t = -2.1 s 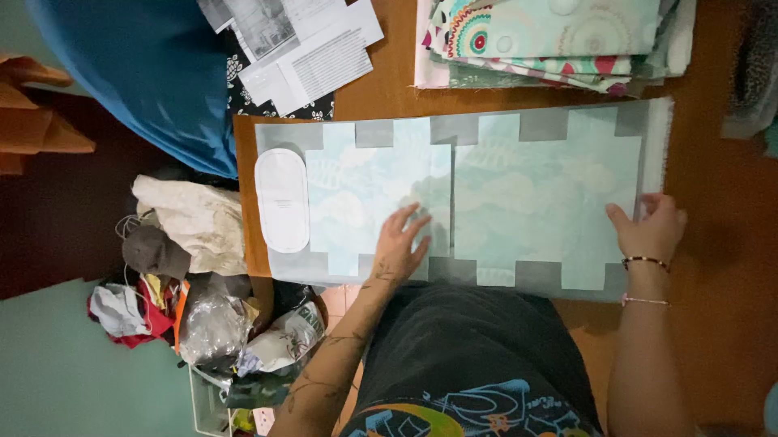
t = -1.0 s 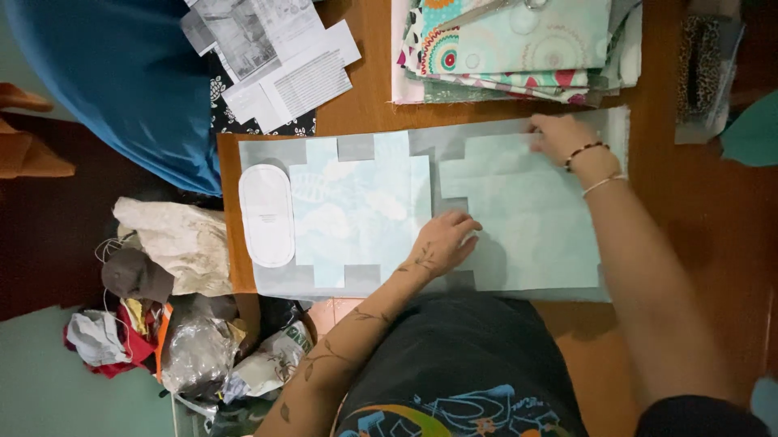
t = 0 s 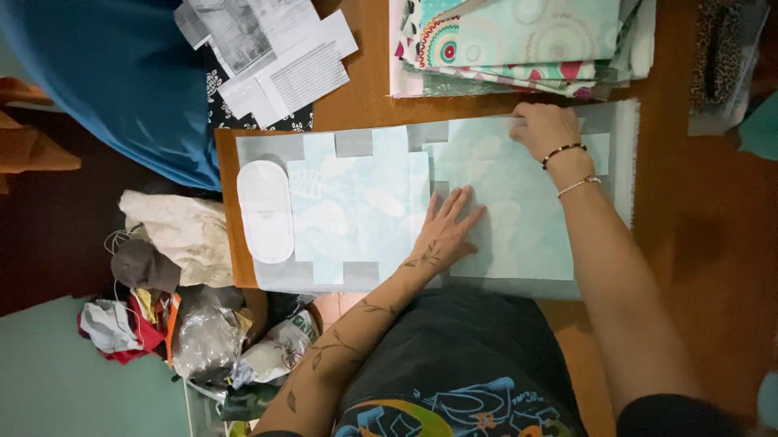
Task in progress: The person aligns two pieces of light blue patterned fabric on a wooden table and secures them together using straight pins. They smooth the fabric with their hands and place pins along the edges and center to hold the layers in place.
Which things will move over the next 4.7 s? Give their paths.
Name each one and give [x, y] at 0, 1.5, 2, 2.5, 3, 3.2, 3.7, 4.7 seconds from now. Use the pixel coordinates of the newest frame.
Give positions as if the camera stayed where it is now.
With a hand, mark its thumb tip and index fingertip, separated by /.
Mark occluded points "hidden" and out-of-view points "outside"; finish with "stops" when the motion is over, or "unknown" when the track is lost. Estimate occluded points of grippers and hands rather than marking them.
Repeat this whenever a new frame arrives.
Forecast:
left hand: [474, 252]/[484, 208] [474, 252]/[485, 208] [475, 253]/[487, 209] [478, 253]/[489, 208] [412, 219]/[407, 200] [402, 227]/[393, 199] [426, 251]/[421, 193] [425, 251]/[420, 193]
right hand: [514, 129]/[516, 118] [502, 121]/[508, 112] [499, 189]/[514, 166] [507, 184]/[534, 156] stops

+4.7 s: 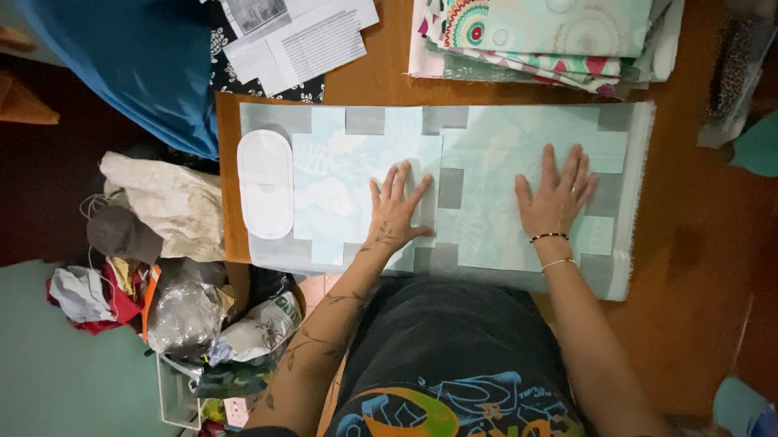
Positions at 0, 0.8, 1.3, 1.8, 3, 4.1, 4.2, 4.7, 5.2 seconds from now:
left hand: [430, 236]/[431, 176] [432, 236]/[428, 175] [432, 234]/[427, 174] [429, 235]/[429, 174] [459, 255]/[468, 209] [458, 249]/[464, 211] [457, 248]/[464, 211] [461, 241]/[462, 210] [404, 196]/[395, 182]
right hand: [519, 176]/[550, 148] [574, 169]/[621, 155] [602, 198]/[628, 193] [537, 240]/[561, 259] [581, 239]/[594, 245] [588, 234]/[608, 238] [587, 236]/[606, 241] [586, 240]/[614, 239] [526, 172]/[543, 151]

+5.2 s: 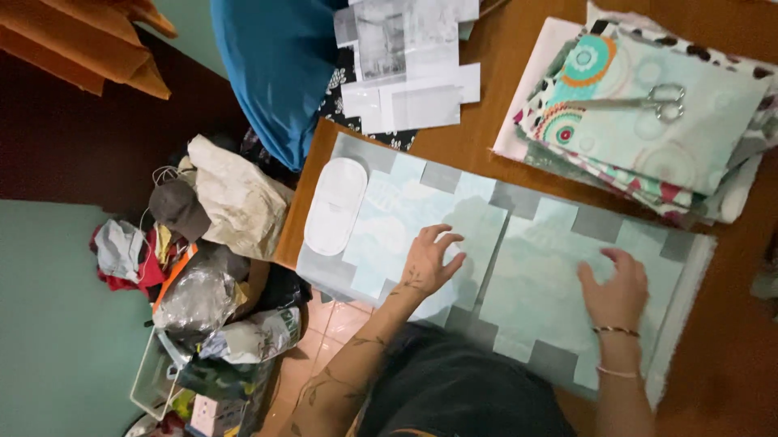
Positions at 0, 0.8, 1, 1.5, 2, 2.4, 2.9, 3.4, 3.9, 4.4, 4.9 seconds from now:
printed paper pattern templates: [407, 63] [407, 63] [418, 49] [329, 88] [328, 97] [362, 104] [368, 123] [395, 139] [398, 136] [389, 94] [388, 97]
white paper strip: hidden hidden hidden outside outside outside outside [382, 26] [383, 44] [384, 55] [408, 85]
translucent pin case cover with hang tab: hidden hidden hidden [406, 62] [409, 56] [471, 34] [466, 35] [389, 75] [398, 61] [409, 62] [460, 181]
left hand: [463, 254]/[459, 238] [399, 85]/[365, 69] [386, 61]/[343, 52] [309, 123]/[308, 110] [305, 137]/[294, 125] [342, 142]/[340, 122] [335, 89]/[336, 84] [370, 92]/[362, 92] [367, 91]/[365, 88] [351, 49]/[339, 31] [480, 232]/[473, 213]
right hand: [584, 266]/[604, 253] [591, 147]/[590, 132] [602, 136]/[597, 119] [488, 140]/[497, 125] [443, 83]/[439, 60] [494, 84]/[506, 59] [485, 76]/[499, 61] [408, 100]/[409, 77] [420, 85]/[428, 71] [419, 85]/[429, 68] [452, 201]/[462, 178]

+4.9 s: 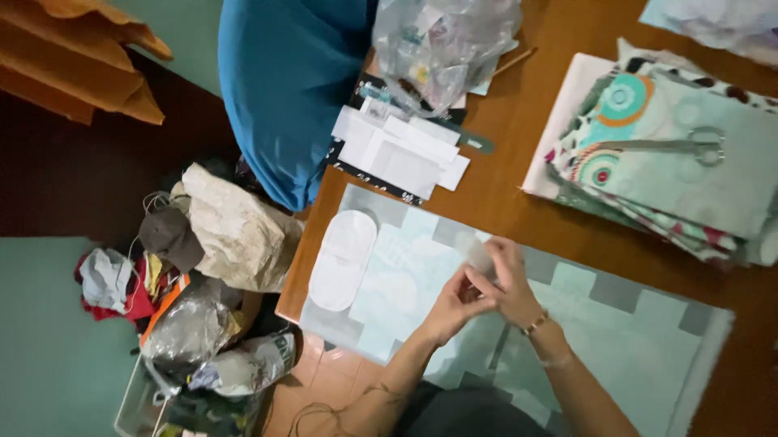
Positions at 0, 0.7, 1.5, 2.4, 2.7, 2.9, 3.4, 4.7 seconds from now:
translucent pin case cover with hang tab: [477, 255] [635, 317] [608, 248] stops
translucent pin case tube: hidden [541, 289] [509, 255] [525, 241] [506, 213] [491, 198] [498, 193] [498, 193]
small bunch of straight pins: hidden hidden hidden hidden [543, 222] [527, 219] [516, 220] [516, 217]
left hand: [496, 305]/[488, 282] [534, 299]/[540, 280] [488, 264]/[505, 243] [511, 249]/[518, 229] [509, 228]/[506, 207] [501, 211]/[496, 190] [509, 303]/[507, 285] [640, 316]/[660, 297]
right hand: [469, 277]/[479, 249] [599, 311]/[599, 284] [533, 261]/[533, 250] [550, 240]/[548, 236] [554, 224]/[562, 215] [533, 221]/[539, 213] [530, 221]/[523, 220] [693, 370]/[702, 373]

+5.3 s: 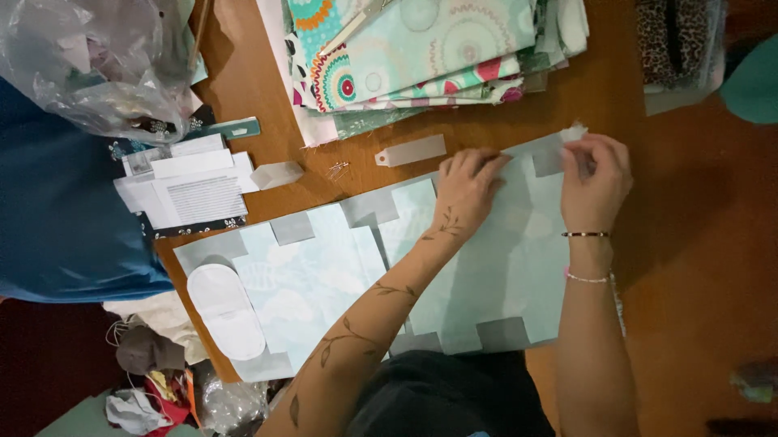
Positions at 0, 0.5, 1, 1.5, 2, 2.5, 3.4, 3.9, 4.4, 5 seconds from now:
left hand: [500, 181]/[507, 159] [503, 177]/[510, 176] [501, 174]/[505, 172] [500, 182]/[512, 158] [508, 216]/[511, 178] [452, 228]/[445, 196] [532, 240]/[532, 182] [450, 218]/[440, 196] [406, 207]/[386, 196] [396, 201]/[389, 196]
right hand: [564, 153]/[571, 150] [565, 150]/[563, 146] [573, 166]/[581, 158] [576, 162]/[582, 164] [575, 166]/[579, 166] [579, 169]/[579, 164] [577, 167]/[582, 162] [576, 166]/[578, 166] [523, 169]/[525, 163] [525, 157]/[529, 156]

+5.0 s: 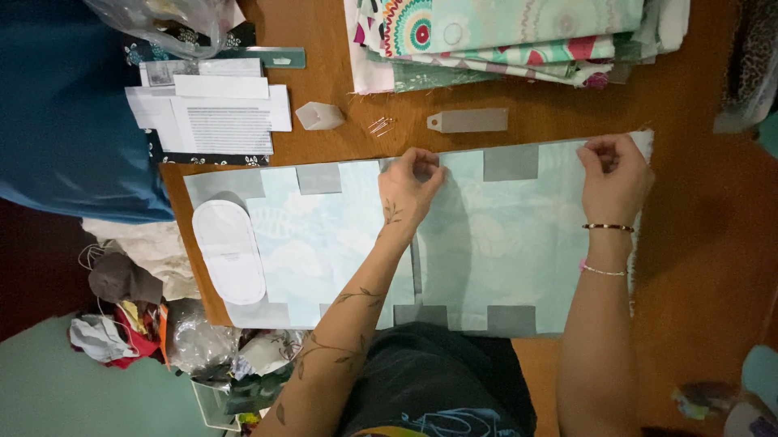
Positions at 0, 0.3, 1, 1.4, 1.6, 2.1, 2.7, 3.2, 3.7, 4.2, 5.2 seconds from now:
left hand: [442, 171]/[435, 164] [440, 171]/[426, 161] [440, 167]/[422, 158] [485, 203]/[476, 192] [501, 223]/[499, 214] [550, 252]/[558, 233] [567, 241]/[594, 223] [589, 265]/[616, 216] [585, 261]/[602, 193] [586, 263]/[600, 192] [592, 262]/[619, 209]
right hand: [583, 150]/[589, 150] [585, 149]/[587, 148] [582, 145]/[588, 147] [601, 147]/[606, 143] [652, 147]/[662, 142] [705, 229]/[706, 226] [591, 265]/[583, 269] [586, 276]/[583, 277] [601, 235]/[605, 219] [597, 189]/[602, 191] [610, 233]/[619, 234]

